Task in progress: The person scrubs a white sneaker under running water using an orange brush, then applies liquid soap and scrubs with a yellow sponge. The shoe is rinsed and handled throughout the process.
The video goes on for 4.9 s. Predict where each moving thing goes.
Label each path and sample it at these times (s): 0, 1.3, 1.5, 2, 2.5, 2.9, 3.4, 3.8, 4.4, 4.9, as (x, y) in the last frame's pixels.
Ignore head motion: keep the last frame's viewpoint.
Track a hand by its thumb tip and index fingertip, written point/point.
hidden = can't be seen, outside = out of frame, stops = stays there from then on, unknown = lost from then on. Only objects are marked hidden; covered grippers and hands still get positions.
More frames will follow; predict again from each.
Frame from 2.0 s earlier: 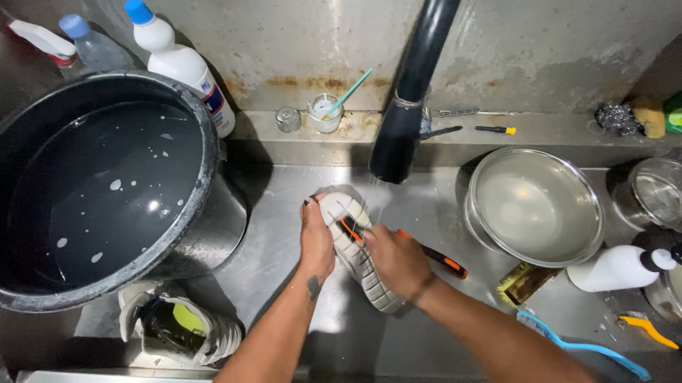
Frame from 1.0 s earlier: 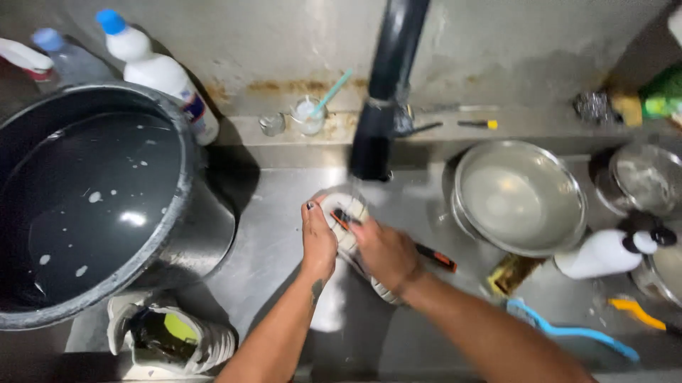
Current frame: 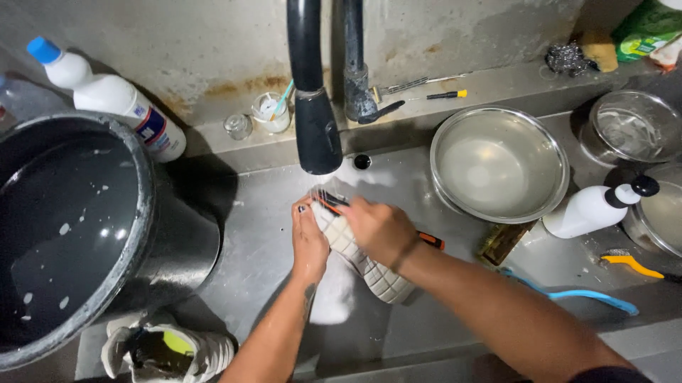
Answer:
white sneaker: (357, 251) (359, 250) (356, 249) (350, 249) (341, 250) (337, 261) (338, 262) (304, 203) (300, 200) (285, 252)
small black and orange brush: (343, 206) (440, 246) (510, 256) hidden hidden hidden hidden hidden hidden hidden
brush with wide orange head and black handle: (424, 238) (424, 238) (424, 238) (424, 238) (408, 226) (360, 174) (341, 199) (359, 205) (328, 172) (343, 195)
left hand: (298, 209)/(316, 203) (305, 206)/(309, 200) (306, 209)/(315, 195) (306, 209)/(309, 200) (277, 208)/(299, 192) (286, 213)/(287, 201) (284, 209)/(280, 201) (284, 192)/(268, 170) (304, 171)/(280, 138) (299, 214)/(296, 197)
right hand: (345, 219)/(361, 227) (444, 246)/(455, 256) (503, 263)/(514, 260) (462, 244)/(473, 254) (421, 230)/(422, 218) (371, 177)/(382, 181) (348, 181)/(360, 183) (368, 183)/(388, 205) (363, 148)/(377, 161) (342, 208)/(364, 209)

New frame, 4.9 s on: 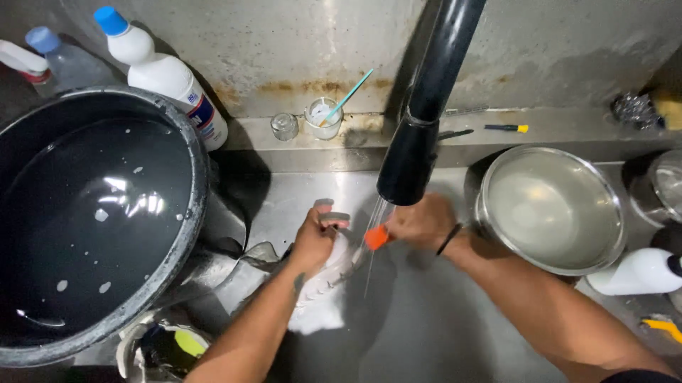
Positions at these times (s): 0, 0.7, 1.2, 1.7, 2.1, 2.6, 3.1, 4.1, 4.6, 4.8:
white sneaker: (311, 266) (299, 277) (299, 282) (330, 263) (345, 286) (347, 226) (339, 224) (343, 232) (357, 218) (357, 219)
brush with wide orange head and black handle: (403, 226) (383, 239) (380, 241) (420, 231) (430, 257) (396, 228) (402, 224) (411, 256) (425, 216) (400, 237)
left hand: (331, 228)/(329, 208) (340, 244)/(339, 221) (340, 251)/(339, 225) (323, 247)/(303, 236) (342, 258)/(330, 230) (347, 221)/(352, 207) (338, 223)/(342, 202) (319, 226)/(331, 242) (331, 202)/(341, 218) (334, 199)/(343, 217)
right hand: (377, 227)/(399, 231) (370, 235)/(380, 230) (367, 242)/(378, 239) (402, 228)/(427, 234) (415, 236)/(442, 256) (408, 230)/(415, 237) (407, 192)/(427, 214) (402, 245)/(418, 274) (410, 198)/(428, 218) (410, 196)/(428, 213)

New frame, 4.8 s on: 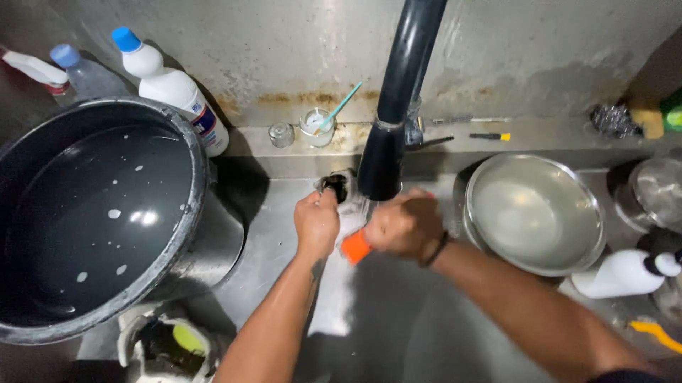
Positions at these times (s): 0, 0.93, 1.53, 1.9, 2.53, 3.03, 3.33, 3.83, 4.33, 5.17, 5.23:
white sneaker: (346, 210) (335, 217) (326, 209) (316, 214) (355, 222) (349, 231) (349, 225) (346, 226) (338, 224) (314, 249) (314, 248)
brush with wide orange head and black handle: (386, 226) (395, 212) (362, 223) (398, 212) (392, 266) (390, 247) (389, 260) (391, 231) (396, 270) (409, 246) (411, 251)
left hand: (325, 191)/(333, 208) (301, 215)/(306, 231) (291, 228)/(298, 235) (271, 232)/(269, 240) (337, 236)/(334, 208) (332, 247)/(332, 220) (329, 243)/(331, 220) (327, 244)/(329, 223) (322, 242)/(316, 219) (354, 261)/(346, 233) (353, 257)/(345, 233)
right hand: (396, 187)/(412, 204) (372, 208)/(391, 216) (352, 221)/(370, 234) (384, 206)/(397, 215) (379, 264)/(396, 265) (369, 257)/(385, 258) (372, 267)/(389, 266) (367, 247)/(387, 247) (384, 266)/(401, 275) (405, 241)/(402, 248) (407, 247)/(406, 254)

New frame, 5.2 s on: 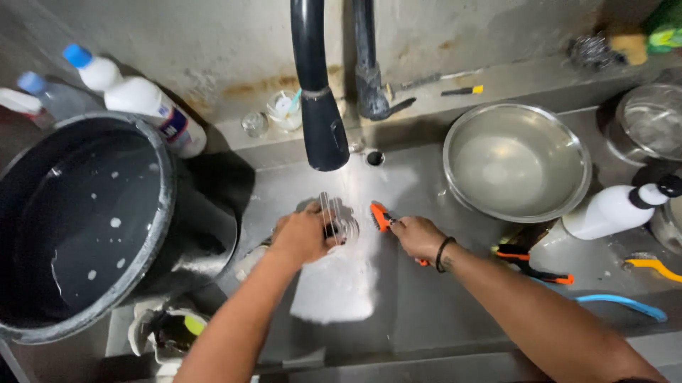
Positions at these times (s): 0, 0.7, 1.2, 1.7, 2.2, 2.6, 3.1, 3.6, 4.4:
white sneaker: (302, 239) (290, 259) (289, 264) (298, 262) (312, 252) (314, 255) (314, 244) (297, 240) (324, 216)
brush with wide orange head and black handle: (400, 231) (341, 213) (367, 223) (362, 231) (343, 221) (356, 254) (378, 185) (342, 225) (410, 169)
left hand: (340, 243)/(331, 221) (334, 247)/(318, 243) (335, 249)/(323, 244) (324, 229)/(311, 233) (311, 217)/(302, 222) (313, 212)/(302, 216) (300, 227)/(302, 202) (314, 270)/(285, 209) (340, 237)/(316, 201)
right hand: (394, 227)/(396, 234) (335, 214)/(330, 211) (354, 223)/(359, 230) (359, 230)/(359, 238) (344, 223)/(343, 218) (353, 248)/(349, 246) (373, 183)/(368, 172) (344, 223)/(340, 211) (397, 149)/(418, 178)

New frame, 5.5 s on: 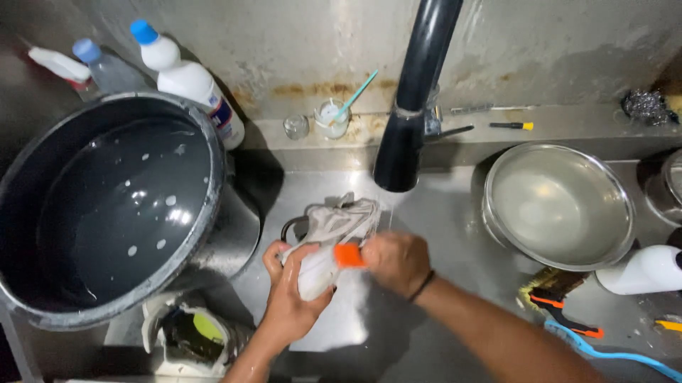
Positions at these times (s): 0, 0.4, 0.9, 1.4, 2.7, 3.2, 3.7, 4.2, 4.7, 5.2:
white sneaker: (332, 243) (340, 241) (349, 228) (309, 265) (307, 265) (313, 261) (321, 265) (360, 250) (359, 272) (357, 276)
brush with wide orange head and black handle: (375, 256) (403, 212) (393, 235) (393, 220) (384, 221) (380, 225) (385, 225) (451, 260) (471, 279) (472, 266)
left hand: (330, 285)/(317, 252) (338, 290)/(324, 249) (343, 274)/(335, 229) (297, 315)/(287, 281) (279, 316)/(267, 284) (280, 309)/(274, 277) (336, 269)/(329, 226) (369, 243)/(340, 208) (388, 261)/(347, 234) (380, 267)/(354, 232)
right hand: (377, 241)/(382, 245) (393, 216)/(400, 226) (395, 226)/(403, 229) (382, 219)/(394, 230) (379, 214)/(386, 222) (374, 208)/(382, 213) (383, 206)/(392, 217) (448, 257)/(456, 269) (462, 280)/(463, 273) (472, 282)/(475, 259)

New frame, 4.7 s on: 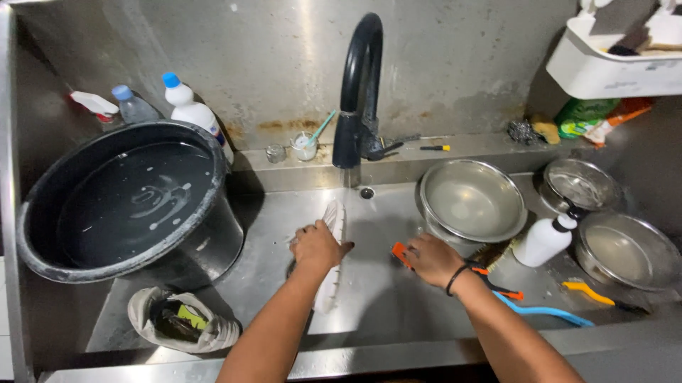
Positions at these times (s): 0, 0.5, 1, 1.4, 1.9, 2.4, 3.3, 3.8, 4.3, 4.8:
white sneaker: (328, 255) (326, 260) (324, 262) (331, 258) (319, 260) (323, 264) (325, 247) (319, 245) (330, 252) (318, 265)
brush with wide orange head and black handle: (420, 262) (423, 260) (430, 272) (438, 270) (437, 277) (437, 277) (437, 277) (437, 277) (437, 277) hidden
black curved faucet spout: (351, 90) (351, 90) (351, 90) (351, 90) (351, 90) (352, 94) (474, 69) stops
white soap bottle with black pump: (543, 240) (543, 240) (543, 240) (543, 240) (543, 240) (543, 240) (543, 240) (528, 233) (514, 248) (383, 275)
left hand: (350, 242)/(317, 226) (345, 248)/(323, 227) (339, 225)/(321, 228) (352, 261)/(324, 218) (308, 249)/(299, 232) (323, 251)/(320, 236) (301, 252)/(295, 251) (343, 251)/(338, 225) (337, 250)/(343, 227) (324, 261)/(317, 241)
right hand: (407, 251)/(410, 250) (420, 263)/(422, 248) (421, 266)/(425, 261) (431, 249)/(417, 244) (442, 239)/(425, 219) (302, 178)/(292, 155) (550, 204)/(574, 174) (541, 223)/(572, 201) (534, 233)/(575, 216) (370, 259)/(378, 225)

